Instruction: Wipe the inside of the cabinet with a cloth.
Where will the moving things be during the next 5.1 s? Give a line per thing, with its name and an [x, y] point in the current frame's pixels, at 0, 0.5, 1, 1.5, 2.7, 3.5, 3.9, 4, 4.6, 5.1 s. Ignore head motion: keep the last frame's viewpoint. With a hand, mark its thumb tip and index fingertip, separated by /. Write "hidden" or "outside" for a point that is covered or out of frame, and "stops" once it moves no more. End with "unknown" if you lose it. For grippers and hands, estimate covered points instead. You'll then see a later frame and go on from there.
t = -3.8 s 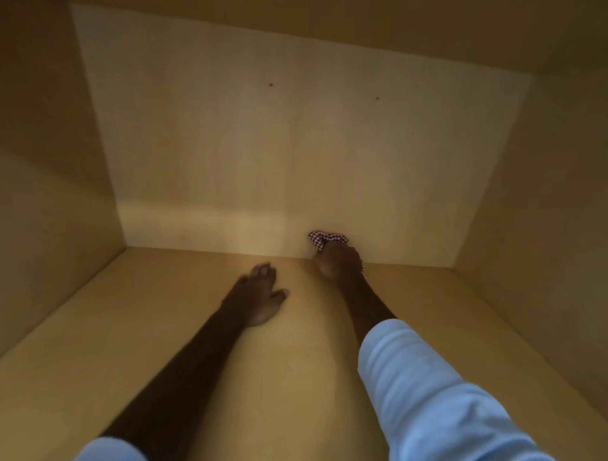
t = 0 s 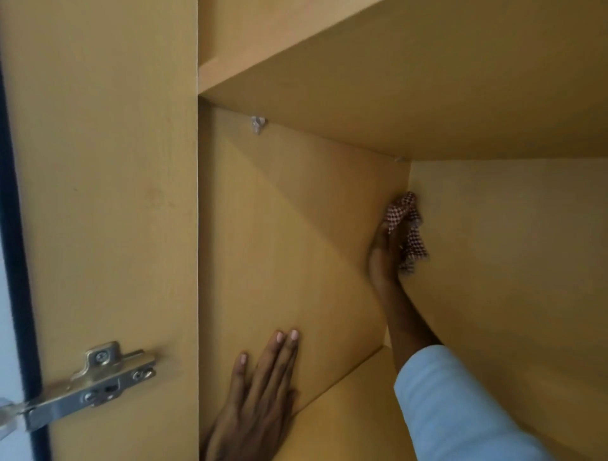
red and white checkered cloth: hidden hidden [307, 271] [395, 263] [281, 350] [378, 332] [291, 409] [273, 422] [287, 413] outside

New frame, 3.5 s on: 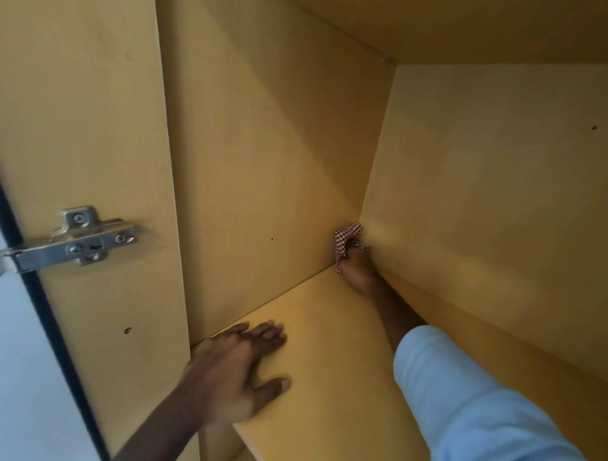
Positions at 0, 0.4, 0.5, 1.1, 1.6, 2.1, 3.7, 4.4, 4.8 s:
red and white checkered cloth: [349, 240] [269, 291] [252, 300] [265, 292] outside hidden hidden hidden hidden
left hand: [295, 382]/[300, 333] [268, 370]/[274, 359] [261, 372]/[271, 363] [327, 392]/[312, 391] outside unknown
right hand: [337, 254]/[335, 259] [261, 305]/[255, 319] [248, 317]/[241, 329] [289, 273]/[277, 268] outside unknown

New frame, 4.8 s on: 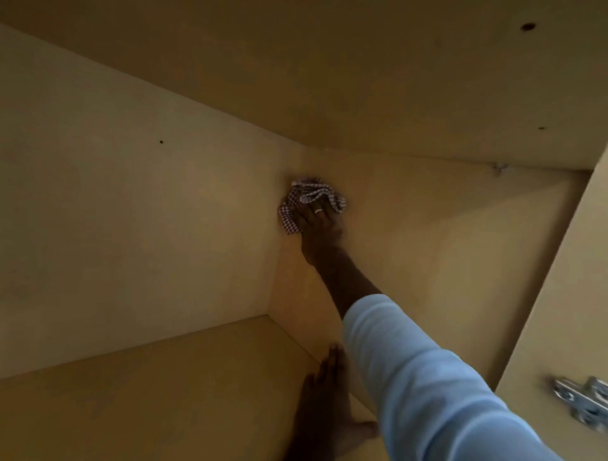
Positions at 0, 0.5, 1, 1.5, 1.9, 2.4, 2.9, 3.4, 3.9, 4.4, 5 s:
red and white checkered cloth: [383, 249] [334, 279] [465, 319] [349, 234] [291, 250] [371, 303] [429, 353] [295, 273] [285, 312] [380, 414] outside

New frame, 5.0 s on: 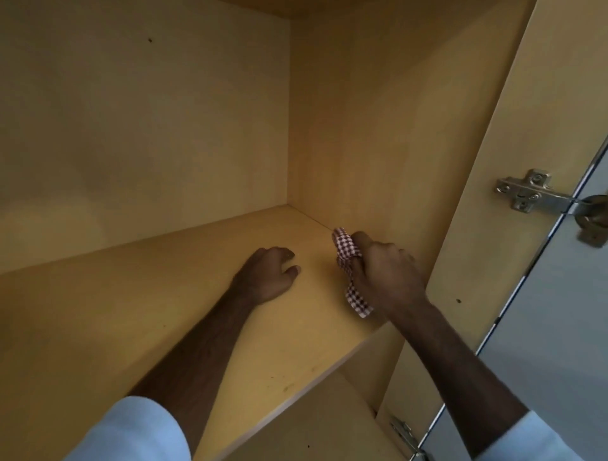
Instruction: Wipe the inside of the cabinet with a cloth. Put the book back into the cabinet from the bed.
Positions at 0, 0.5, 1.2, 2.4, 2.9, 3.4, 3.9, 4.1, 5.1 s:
red and white checkered cloth: [351, 271] [246, 253] [232, 313] hidden hidden hidden hidden hidden hidden
left hand: [300, 262]/[294, 264] [247, 258]/[250, 249] [205, 322]/[199, 296] unknown
right hand: [351, 253]/[348, 238] [255, 281]/[242, 261] [210, 311]/[214, 288] unknown

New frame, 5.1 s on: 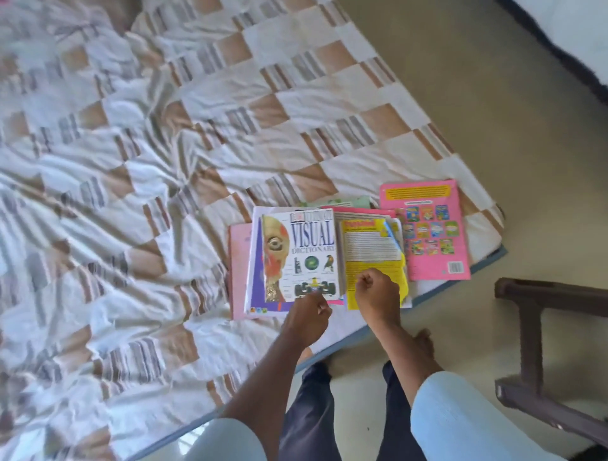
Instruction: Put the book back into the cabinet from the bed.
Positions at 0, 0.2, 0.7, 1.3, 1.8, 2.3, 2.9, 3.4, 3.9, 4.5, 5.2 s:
purple 'undefeated' notebook: [271, 266] [271, 266] [275, 263] [275, 260] [258, 274] [260, 272] [315, 276] [307, 270] [336, 232] outside hidden
pink practical record book: [241, 271] [241, 271] [241, 271] [241, 271] [241, 271] [247, 270] [253, 269] [248, 268] [240, 228] [561, 343] hidden
white Visual Dictionary book: [300, 255] [300, 255] [303, 256] [309, 254] [323, 257] [323, 257] [323, 257] [323, 257] [323, 257] [323, 257] hidden
left hand: [324, 310]/[327, 312] [305, 303]/[305, 300] [257, 291]/[248, 277] [262, 272]/[255, 272] [223, 287]/[230, 278] [220, 295]/[224, 290] [243, 278]/[235, 275] [239, 271]/[234, 269] [215, 233]/[212, 234] [528, 304]/[537, 314] unknown
right hand: [362, 283]/[357, 286] [327, 283]/[323, 286] [273, 282]/[270, 285] [260, 268]/[257, 268] [254, 266]/[260, 262] [272, 257]/[282, 251] [328, 261]/[331, 254] [326, 258]/[329, 248] [369, 229]/[377, 220] outside unknown

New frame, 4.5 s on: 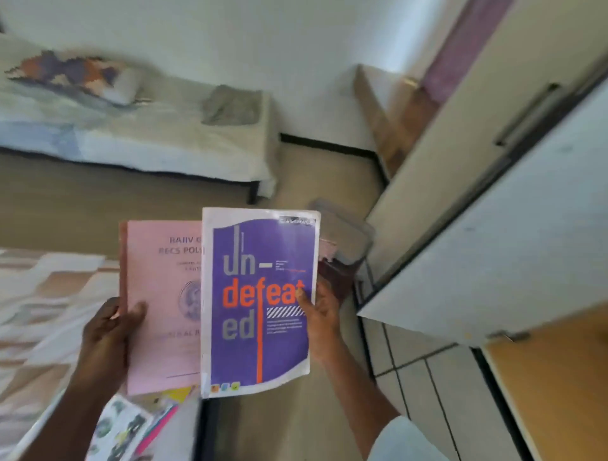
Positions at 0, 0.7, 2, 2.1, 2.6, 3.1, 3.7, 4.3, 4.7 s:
purple 'undefeated' notebook: [259, 300] outside outside outside outside outside outside outside outside
pink practical record book: [176, 306] outside outside outside outside outside outside outside outside
left hand: [149, 308]/[152, 308] [582, 341]/[597, 345] outside outside outside outside outside outside outside
right hand: [299, 290]/[304, 280] outside outside outside outside outside outside outside outside

